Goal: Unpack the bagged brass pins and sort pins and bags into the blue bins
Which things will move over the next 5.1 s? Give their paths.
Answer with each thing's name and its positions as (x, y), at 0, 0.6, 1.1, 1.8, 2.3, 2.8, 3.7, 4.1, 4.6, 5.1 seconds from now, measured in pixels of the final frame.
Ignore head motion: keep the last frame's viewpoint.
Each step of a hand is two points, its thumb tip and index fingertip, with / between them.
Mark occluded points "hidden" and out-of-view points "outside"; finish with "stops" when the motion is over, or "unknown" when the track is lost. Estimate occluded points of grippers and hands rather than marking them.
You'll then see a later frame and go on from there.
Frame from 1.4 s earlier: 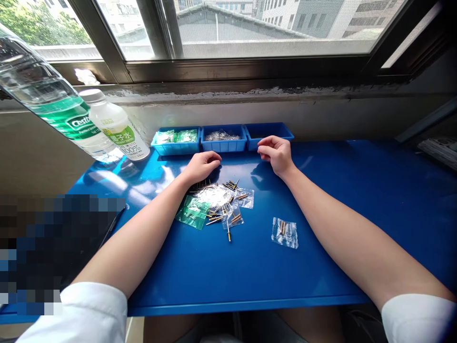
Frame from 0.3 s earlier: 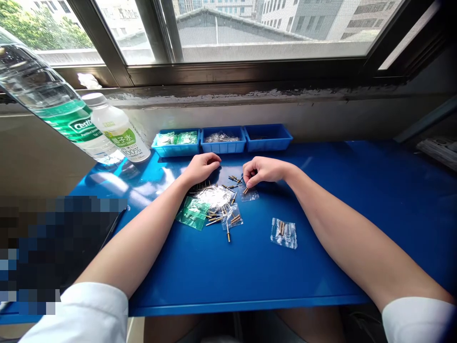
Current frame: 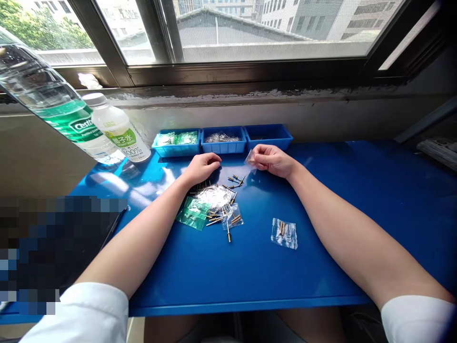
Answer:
small clear bag of brass pins: (252, 159) (257, 132) hidden hidden hidden hidden hidden hidden hidden hidden
small clear bag of brass pins: (284, 233) (284, 233) (284, 233) (284, 233) (257, 213) (248, 154) (263, 131) (258, 137) hidden hidden
right hand: (253, 159)/(257, 158) (271, 145)/(262, 134) (254, 160)/(257, 157) (290, 242)/(288, 217) (259, 220)/(254, 209) (251, 154)/(251, 154) (259, 155)/(262, 130) (255, 157)/(257, 130) (235, 174)/(232, 170) (218, 206)/(214, 190)

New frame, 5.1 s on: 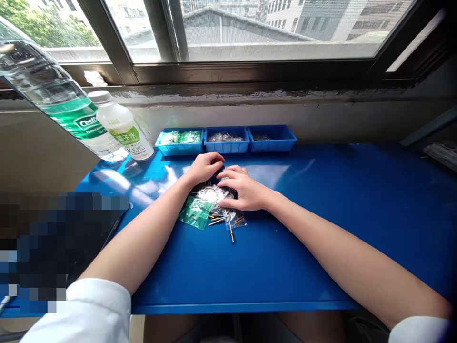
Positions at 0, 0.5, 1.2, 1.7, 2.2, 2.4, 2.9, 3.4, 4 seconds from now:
small clear bag of brass pins: (220, 197) (222, 198) (225, 193) (232, 173) (266, 139) (273, 139) (272, 146) (264, 154) (258, 146)
right hand: (220, 206)/(216, 190) (226, 192)/(224, 191) (226, 198)/(231, 193) (236, 173)/(240, 170) (264, 140)/(269, 143) (271, 136)/(275, 143) (272, 135)/(275, 143) (265, 140)/(271, 154) (262, 139)/(263, 144)

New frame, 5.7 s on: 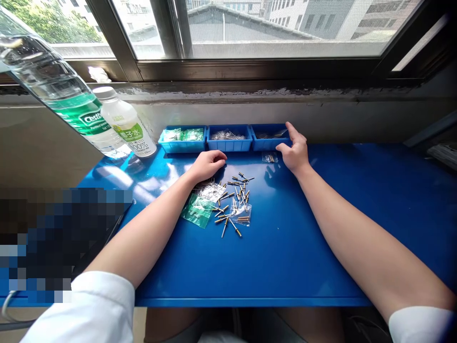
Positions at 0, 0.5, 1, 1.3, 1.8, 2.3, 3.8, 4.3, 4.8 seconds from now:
small clear bag of brass pins: (270, 158) (270, 158) (270, 158) (266, 157) (259, 157) (256, 153) hidden hidden hidden
right hand: (278, 145)/(284, 122) (276, 147)/(282, 135) (276, 147)/(284, 139) (260, 155)/(270, 158) (260, 158)/(260, 162) (263, 153)/(262, 148) (238, 176)/(232, 176) (224, 195)/(215, 195) (227, 186)/(221, 188)

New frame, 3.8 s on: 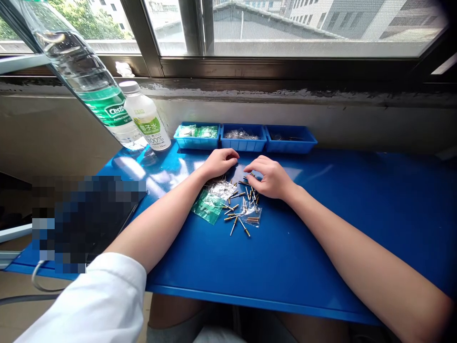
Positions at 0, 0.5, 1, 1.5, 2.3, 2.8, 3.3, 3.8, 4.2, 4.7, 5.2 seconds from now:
small clear bag of brass pins: (223, 191) (222, 190) (227, 183) (259, 151) hidden hidden hidden hidden hidden hidden hidden
small clear bag of brass pins: (252, 216) (252, 216) (252, 216) (252, 216) (252, 216) (252, 216) (252, 216) (252, 216) (251, 216) (251, 201) (278, 143)
right hand: (250, 176)/(244, 175) (235, 194)/(226, 193) (239, 185)/(233, 187) (268, 151)/(268, 149) (283, 148)/(292, 126) (281, 151)/(287, 134) (249, 182)/(254, 184) (246, 217)/(241, 194) (246, 227)/(244, 198) (241, 195)/(251, 193) (289, 133)/(284, 145)

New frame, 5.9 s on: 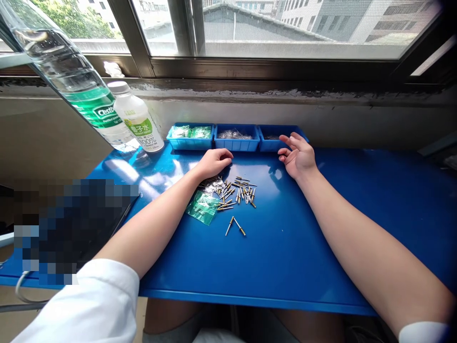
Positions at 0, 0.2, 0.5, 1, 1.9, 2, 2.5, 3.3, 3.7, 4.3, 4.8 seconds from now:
small clear bag of brass pins: (213, 185) (213, 185) (213, 185) (216, 180) (216, 166) (226, 156) (237, 156) hidden hidden hidden hidden
left hand: (231, 159)/(234, 159) (231, 159)/(234, 159) (227, 153)/(230, 152) (218, 174)/(223, 174) (224, 158)/(218, 160) (226, 150)/(220, 154) (227, 141)/(222, 147) (219, 146)/(216, 148) (221, 149)/(218, 150) (207, 182)/(213, 175) (211, 201)/(219, 190)
right hand: (290, 137)/(291, 133) (285, 141)/(285, 135) (259, 155)/(260, 149) (249, 171)/(246, 170) (249, 174)/(241, 165) (247, 178)/(235, 159) (247, 177)/(235, 157) (281, 145)/(284, 131) (263, 157)/(260, 157) (256, 166)/(251, 166) (256, 167)/(250, 167)

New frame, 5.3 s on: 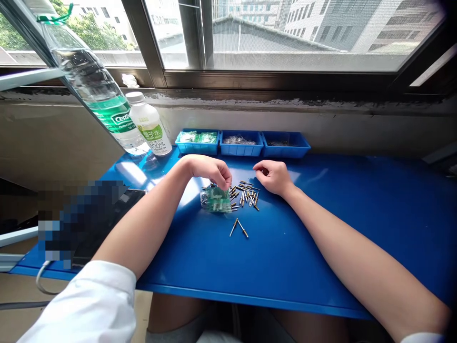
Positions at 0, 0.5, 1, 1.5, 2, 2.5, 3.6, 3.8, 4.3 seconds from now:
green plastic bag: (218, 199) (231, 157) (205, 136) (205, 137) (201, 137) stops
left hand: (226, 192)/(223, 188) (226, 149)/(223, 149) (196, 131)/(193, 133) (198, 138)/(197, 132) (211, 148)/(208, 137) (224, 166)/(222, 167) (218, 213)/(214, 199) (222, 206)/(217, 197) (217, 202)/(215, 199)

